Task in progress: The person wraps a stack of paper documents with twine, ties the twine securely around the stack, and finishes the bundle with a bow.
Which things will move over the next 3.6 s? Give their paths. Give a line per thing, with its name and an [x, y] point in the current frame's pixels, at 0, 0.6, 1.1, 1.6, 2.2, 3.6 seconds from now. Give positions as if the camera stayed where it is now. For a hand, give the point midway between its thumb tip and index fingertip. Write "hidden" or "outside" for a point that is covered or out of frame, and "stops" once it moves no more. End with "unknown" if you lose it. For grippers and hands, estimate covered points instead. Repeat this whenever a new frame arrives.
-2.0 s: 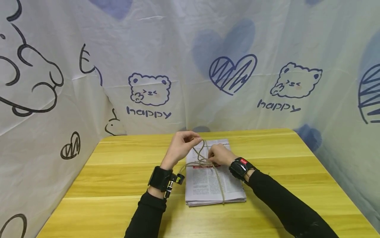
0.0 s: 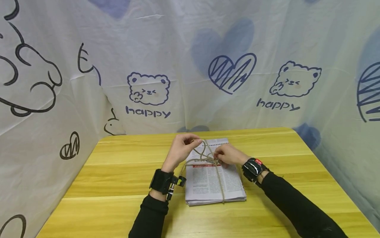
left hand: [200, 139] [198, 142] [201, 145] [205, 162] [205, 162] [209, 163]

